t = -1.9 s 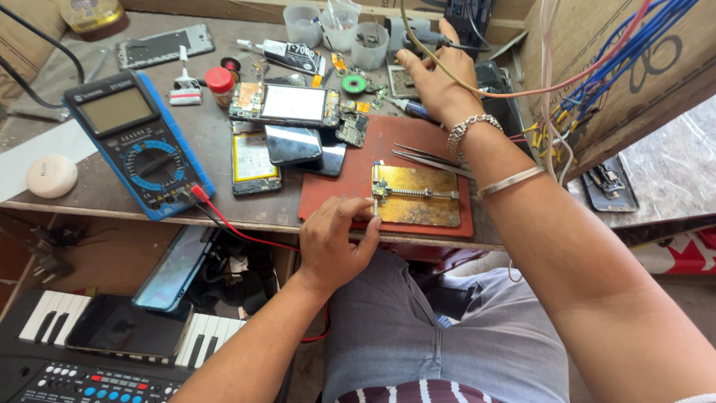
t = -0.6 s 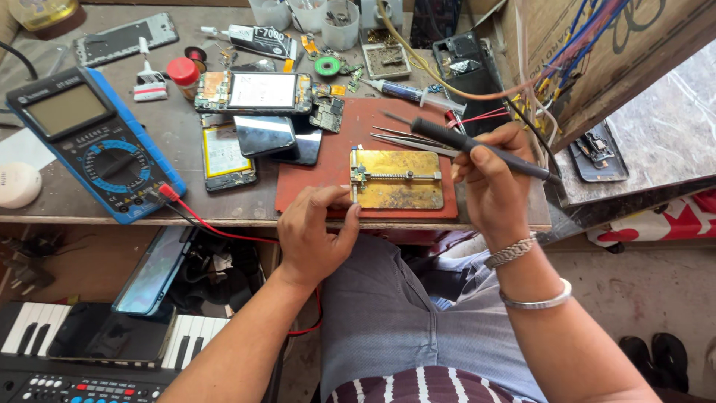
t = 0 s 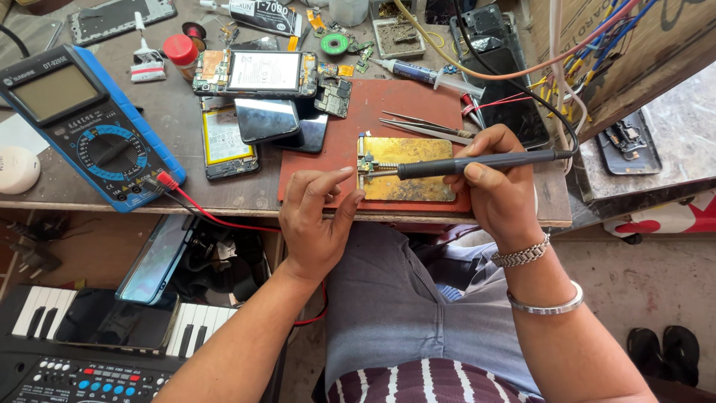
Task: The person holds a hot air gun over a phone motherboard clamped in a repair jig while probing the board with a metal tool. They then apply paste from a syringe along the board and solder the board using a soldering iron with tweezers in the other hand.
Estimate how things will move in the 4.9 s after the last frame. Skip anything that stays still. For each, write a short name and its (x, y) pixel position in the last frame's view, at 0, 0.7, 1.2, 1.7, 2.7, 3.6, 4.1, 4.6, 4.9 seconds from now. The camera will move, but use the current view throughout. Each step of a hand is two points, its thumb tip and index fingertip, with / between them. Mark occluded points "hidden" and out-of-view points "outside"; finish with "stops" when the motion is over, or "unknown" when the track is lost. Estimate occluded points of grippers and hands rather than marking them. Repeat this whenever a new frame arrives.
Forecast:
black and grey soldering iron: (468, 165) (466, 170) (462, 175) (462, 176) (462, 174) (461, 175) (460, 174) (462, 177) (461, 180)
left hand: (362, 190)/(347, 170) (349, 197)/(324, 179) (360, 192)/(346, 171) (364, 194)/(347, 165) (343, 192)/(338, 185) (360, 195)/(347, 187) (358, 195)/(352, 193) (354, 192)/(349, 180) (352, 192)/(352, 188)
right hand: (472, 165)/(478, 151) (467, 175)/(476, 156) (463, 184)/(470, 164) (463, 187)/(469, 165) (463, 184)/(472, 163) (462, 183)/(471, 162) (463, 182)/(471, 160) (465, 187)/(472, 166) (464, 195)/(471, 173)

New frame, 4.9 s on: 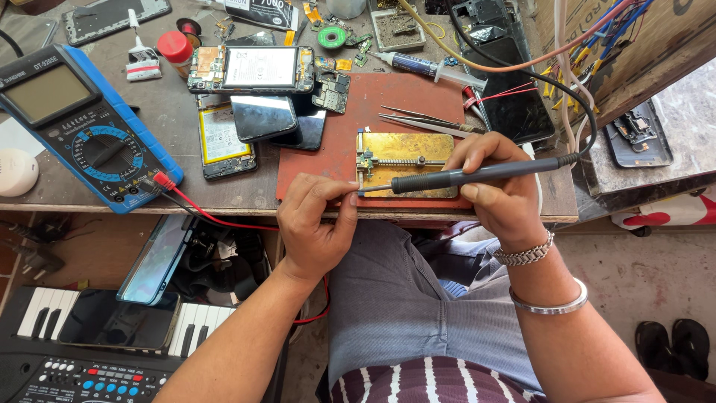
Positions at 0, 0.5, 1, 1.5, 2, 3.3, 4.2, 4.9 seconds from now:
black and grey soldering iron: (463, 176) (462, 182) (464, 179) (469, 170) (460, 182) (322, 227) (328, 246) (328, 255)
dark metal tweezers: (425, 116) (425, 116) (425, 116) (425, 116) (425, 116) (424, 116) (503, 156) (457, 238)
left hand: (352, 190)/(352, 186) (347, 191)/(346, 189) (354, 191)/(350, 185) (344, 193)/(337, 190) (356, 192)/(337, 169) (376, 209)/(363, 196) (371, 218)/(365, 206) (375, 224)/(364, 212)
right hand: (467, 190)/(473, 169) (466, 193)/(475, 183) (468, 191)/(474, 179) (473, 183)/(480, 159) (434, 187)/(439, 170) (469, 127)/(449, 122) (516, 217)/(505, 177) (423, 214)/(424, 198)

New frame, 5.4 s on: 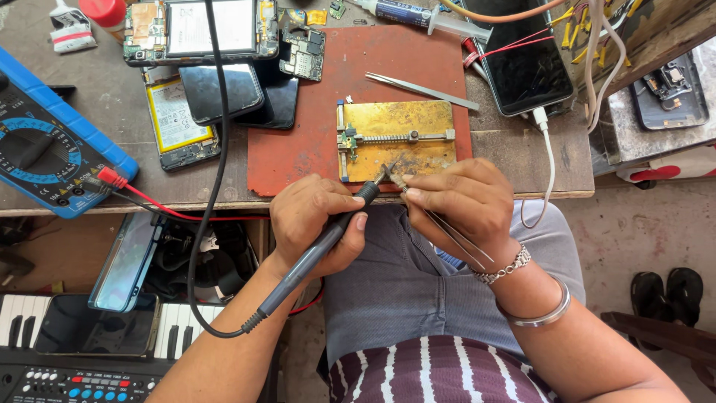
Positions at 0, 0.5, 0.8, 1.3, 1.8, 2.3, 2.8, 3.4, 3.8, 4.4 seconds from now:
dark metal tweezers: (441, 223) (444, 229) (445, 222) (444, 221) (447, 218) (452, 217) stops
right hand: (408, 203)/(411, 199) (410, 201)/(416, 200) (409, 202)/(414, 201) (413, 197)/(418, 197) (415, 194)/(422, 193) (416, 193)/(423, 191) stops

